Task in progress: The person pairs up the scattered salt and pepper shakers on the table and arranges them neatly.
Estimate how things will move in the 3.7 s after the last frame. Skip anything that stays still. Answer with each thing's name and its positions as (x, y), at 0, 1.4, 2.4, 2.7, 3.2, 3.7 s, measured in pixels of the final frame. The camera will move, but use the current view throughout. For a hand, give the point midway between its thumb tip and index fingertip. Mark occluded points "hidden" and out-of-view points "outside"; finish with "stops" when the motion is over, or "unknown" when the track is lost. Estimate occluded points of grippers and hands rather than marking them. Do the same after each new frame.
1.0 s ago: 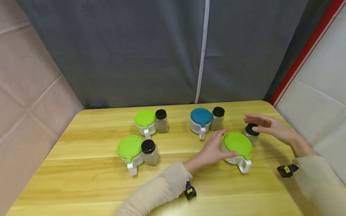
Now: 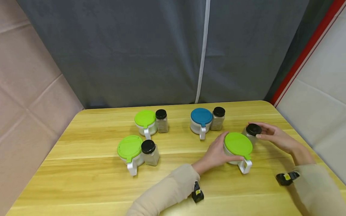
white seasoning pot with green lid: (238, 149) (226, 151) (211, 154) (208, 152) stops
glass shaker with black cap: (251, 134) (248, 136) (237, 143) (233, 147) (228, 150) (227, 151)
left hand: (237, 145) (226, 148) (211, 150) (207, 149) (205, 150) (205, 150)
right hand: (255, 130) (253, 130) (241, 137) (237, 140) (231, 145) (230, 145)

